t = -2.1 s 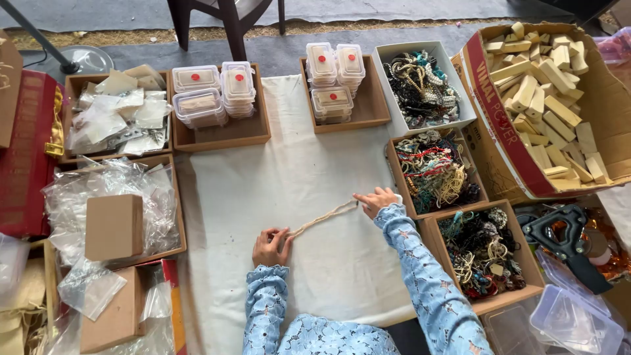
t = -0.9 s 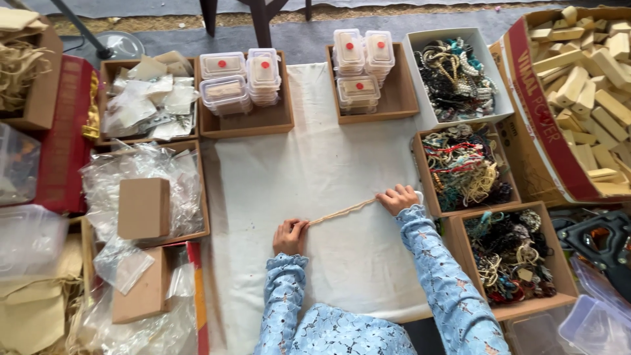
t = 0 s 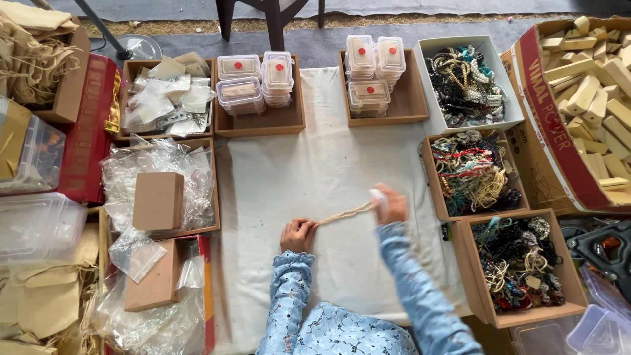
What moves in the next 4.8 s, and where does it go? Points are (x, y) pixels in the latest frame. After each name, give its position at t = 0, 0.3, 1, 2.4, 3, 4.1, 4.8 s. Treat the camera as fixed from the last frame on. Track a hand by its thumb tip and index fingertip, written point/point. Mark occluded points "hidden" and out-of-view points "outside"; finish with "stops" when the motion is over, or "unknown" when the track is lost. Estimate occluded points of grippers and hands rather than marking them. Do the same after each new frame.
cream bead necklace: (345, 214) (352, 212) (347, 212) (348, 212) (352, 214) (350, 218) (359, 216)
small white wiping cloth: (378, 198) (337, 215) (372, 204) (387, 201) (392, 214) (395, 209) (337, 221)
right hand: (374, 197)/(379, 187) (348, 227)/(336, 213) (376, 219)/(367, 203) (391, 204)/(382, 195) (395, 206)/(383, 197) (389, 202)/(388, 202) (344, 230)/(333, 220)

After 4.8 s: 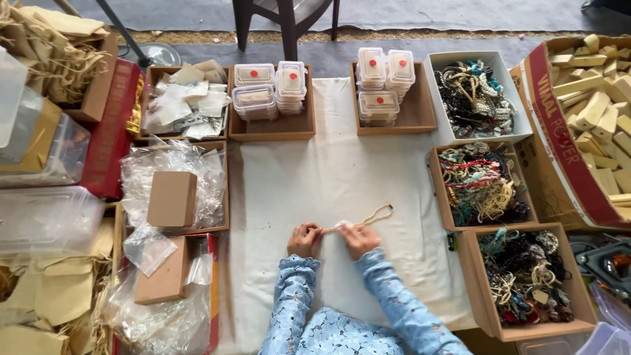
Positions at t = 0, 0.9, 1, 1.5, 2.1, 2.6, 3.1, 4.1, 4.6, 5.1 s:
cream bead necklace: (365, 221) (352, 222) (361, 220) (356, 222) (338, 225) (354, 226) (347, 220) (355, 218) (354, 219) (345, 222)
small white wiping cloth: (343, 226) (361, 212) (330, 229) (392, 215) (354, 228) (390, 224) (384, 206) (333, 226) (331, 231) (370, 206)
left hand: (322, 232)/(320, 230) (324, 231)/(320, 230) (321, 231)/(319, 229) (325, 232)/(320, 222) (338, 231)/(325, 206) (329, 245)/(328, 236) (321, 238)/(313, 220) (319, 230)/(314, 228) stops
right hand: (350, 235)/(339, 225) (366, 221)/(361, 209) (335, 240)/(325, 227) (391, 218)/(389, 206) (337, 229)/(338, 223) (386, 208)/(383, 208) (378, 211)/(388, 199) (337, 238)/(326, 224) (337, 238)/(326, 226) (375, 218)/(365, 204)

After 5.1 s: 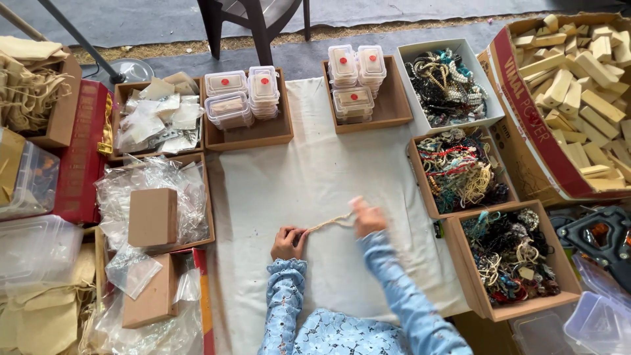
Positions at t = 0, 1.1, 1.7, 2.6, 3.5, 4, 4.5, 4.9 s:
cream bead necklace: (332, 221) (351, 219) (332, 217) (348, 195) (339, 239) (347, 228) stops
small white wiping cloth: (356, 203) (412, 219) stops
left hand: (307, 232)/(303, 231) (331, 233)/(329, 230) (342, 220)/(320, 203) (352, 223)/(346, 195) (342, 226)/(338, 223) (339, 226)/(336, 220) (330, 218)/(330, 209) (338, 223)/(337, 226)
right hand: (362, 214)/(351, 201) (342, 233)/(340, 213) (340, 207)/(336, 199) (354, 193)/(350, 180) (347, 216)/(339, 209) (347, 222)/(341, 217) (349, 216)/(344, 210) (351, 219)/(345, 211)

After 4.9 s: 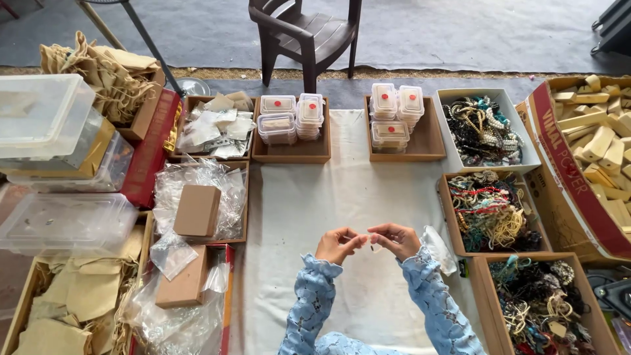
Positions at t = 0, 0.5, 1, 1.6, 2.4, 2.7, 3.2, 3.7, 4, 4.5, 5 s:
cream bead necklace: (372, 243) (367, 242) (366, 242) (365, 235) (373, 245) (371, 245) (355, 238) (368, 244) (374, 240) (367, 242) (361, 241)
left hand: (364, 237)/(361, 240) (361, 230)/(362, 226) (361, 226)/(366, 226) (362, 229)/(363, 223) (370, 242)/(373, 241) (365, 235)/(371, 234) (351, 227)/(354, 225) (366, 239)/(366, 236) (371, 245)/(372, 240) (366, 241)/(370, 241) (356, 232)/(361, 233)
right hand: (376, 236)/(371, 228) (367, 234)/(364, 234) (372, 235)/(367, 236) (370, 240)/(365, 232) (379, 233)/(378, 223) (378, 237)/(372, 238) (359, 255)/(359, 247) (375, 240)/(372, 235) (379, 237)/(379, 231) (374, 239)/(371, 233) (368, 242)/(363, 239)

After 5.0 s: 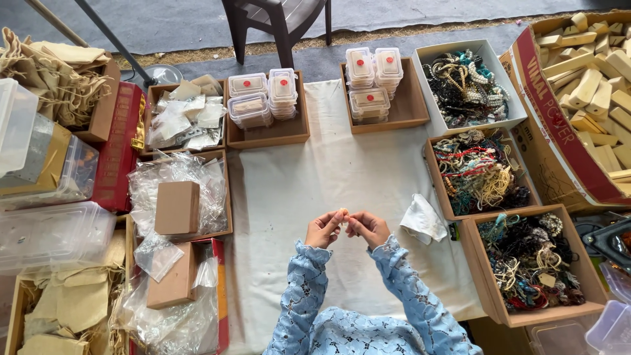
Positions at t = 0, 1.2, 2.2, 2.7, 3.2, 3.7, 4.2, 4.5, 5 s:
cream bead necklace: (345, 221) (361, 221) (341, 218) (340, 214) (357, 224) (362, 227) (354, 225) (352, 219) (349, 217)
left hand: (339, 212)/(345, 213) (354, 226)/(358, 222) (335, 214)/(341, 211) (342, 213)/(341, 209) (353, 223)/(356, 220) (356, 227)/(359, 226) (345, 219)/(354, 220) (348, 220)/(353, 218) (348, 219)/(349, 219)
right hand: (353, 220)/(347, 218) (364, 216)/(363, 208) (348, 232)/(345, 225) (354, 235)/(345, 224) (364, 221)/(362, 218) (364, 220)/(368, 213) (360, 223)/(360, 216) (360, 224)/(356, 217) (359, 223)/(353, 212)

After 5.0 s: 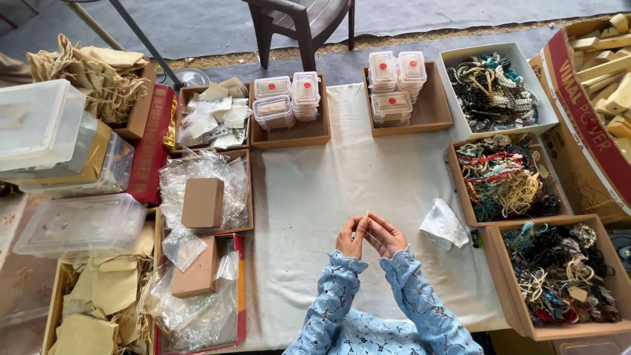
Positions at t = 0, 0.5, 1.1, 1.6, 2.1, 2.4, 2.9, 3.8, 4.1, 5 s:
left hand: (365, 220)/(366, 219) (367, 220)/(368, 222) (374, 232)/(353, 219) (369, 231)/(353, 220) (370, 232)/(355, 220) (370, 234)/(359, 218) (367, 228)/(356, 222) (364, 229)/(361, 223) (364, 226)/(360, 221) (357, 231)/(352, 224)
right hand: (376, 224)/(370, 213) (377, 223)/(375, 214) (380, 230)/(384, 221) (378, 230)/(382, 221) (374, 229)/(379, 222) (376, 228)/(379, 221) (373, 230)/(377, 221) (369, 231)/(370, 221) stops

